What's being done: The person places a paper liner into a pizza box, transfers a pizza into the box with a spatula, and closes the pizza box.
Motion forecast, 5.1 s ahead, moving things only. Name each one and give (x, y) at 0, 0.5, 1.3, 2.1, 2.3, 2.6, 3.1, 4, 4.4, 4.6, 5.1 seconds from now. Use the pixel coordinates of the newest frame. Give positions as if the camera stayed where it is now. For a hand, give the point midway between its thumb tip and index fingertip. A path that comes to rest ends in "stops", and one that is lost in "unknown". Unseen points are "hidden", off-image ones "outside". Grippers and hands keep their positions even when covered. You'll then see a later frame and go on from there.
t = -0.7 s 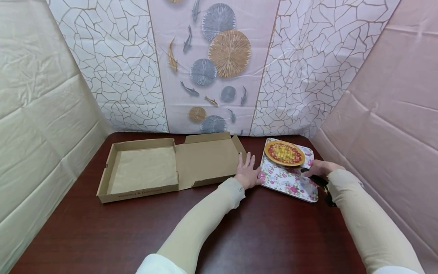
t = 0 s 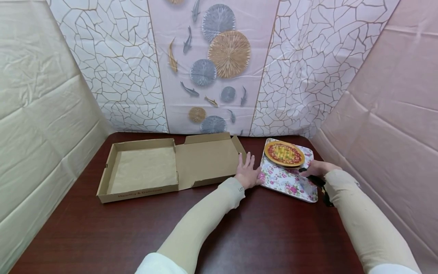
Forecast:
small round pizza: (284, 154) (284, 154) (284, 154) (283, 155) (283, 154) (284, 154) (281, 152) (275, 148) stops
metal spatula with black handle: (300, 169) (299, 169) (298, 169) (296, 171) (296, 171) (297, 171) (295, 168) (289, 165) stops
right hand: (307, 176) (307, 176) (306, 175) (305, 180) (305, 181) (305, 180) (303, 178) (300, 173) stops

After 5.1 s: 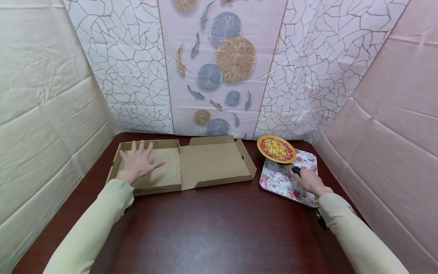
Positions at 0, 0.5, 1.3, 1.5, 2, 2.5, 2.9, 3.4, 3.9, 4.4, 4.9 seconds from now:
small round pizza: (276, 149) (276, 150) (272, 149) (272, 149) (272, 149) (271, 149) (269, 147) (266, 146) (264, 144) (260, 142) (255, 139)
metal spatula with black handle: (290, 167) (289, 167) (287, 166) (288, 166) (288, 167) (286, 166) (284, 164) (282, 163) (280, 160) (276, 158) (272, 155)
left hand: (164, 151) (143, 161) (134, 167) (135, 166) (142, 166) (137, 167) (136, 171) unknown
right hand: (300, 176) (298, 176) (296, 174) (296, 174) (297, 175) (296, 175) (293, 173) (292, 168) (289, 168) (286, 168) (282, 164)

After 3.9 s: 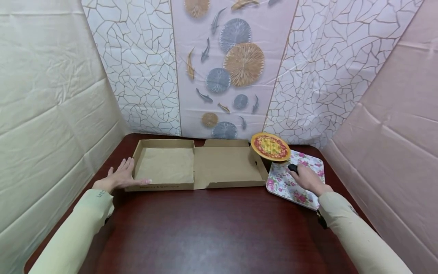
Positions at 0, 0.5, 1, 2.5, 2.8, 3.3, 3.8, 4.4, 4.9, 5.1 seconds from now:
small round pizza: (270, 147) (266, 146) (262, 142) (246, 139) (244, 140) (240, 140) (235, 139) (233, 139) (227, 139) (224, 139)
metal spatula with black handle: (287, 164) (283, 162) (278, 158) (262, 154) (260, 154) (256, 154) (252, 154) (249, 153) (244, 153) (242, 152)
right hand: (296, 172) (293, 171) (289, 167) (273, 162) (271, 162) (268, 161) (265, 160) (262, 159) (256, 159) (253, 158)

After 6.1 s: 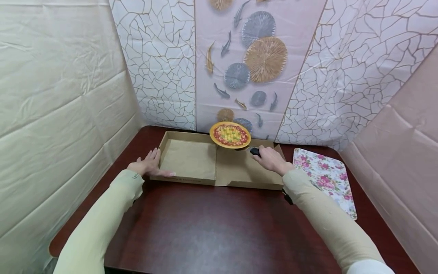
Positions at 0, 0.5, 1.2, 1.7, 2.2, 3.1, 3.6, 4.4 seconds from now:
small round pizza: (230, 135) (222, 134) (211, 135) (203, 136) (198, 140) (191, 149) (188, 152) (186, 156)
metal spatula with black handle: (247, 149) (239, 148) (228, 147) (220, 149) (215, 151) (209, 157) (206, 160) (204, 161)
right hand: (260, 155) (252, 154) (241, 153) (233, 154) (228, 157) (223, 164) (220, 166) (219, 166)

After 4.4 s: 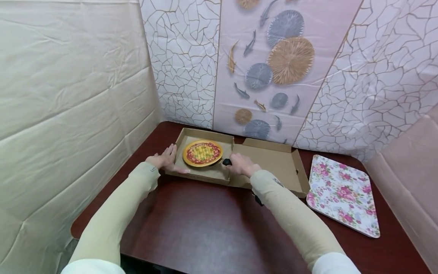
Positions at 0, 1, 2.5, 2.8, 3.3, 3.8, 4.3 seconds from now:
metal spatula with black handle: (220, 161) (222, 159) (229, 161) stops
right hand: (234, 166) (238, 162) (250, 160) stops

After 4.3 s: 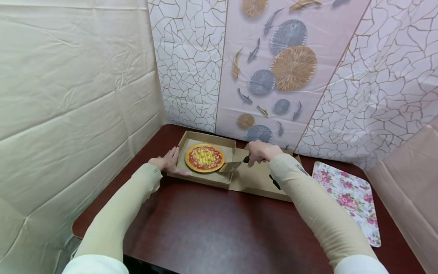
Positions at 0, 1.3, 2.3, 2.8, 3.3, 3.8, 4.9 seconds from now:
metal spatula with black handle: (232, 164) (232, 164) (259, 153) (275, 153) (296, 157) (311, 163) (334, 181)
right hand: (253, 162) (254, 162) (278, 164) (293, 163) (312, 170) (327, 177) (347, 195)

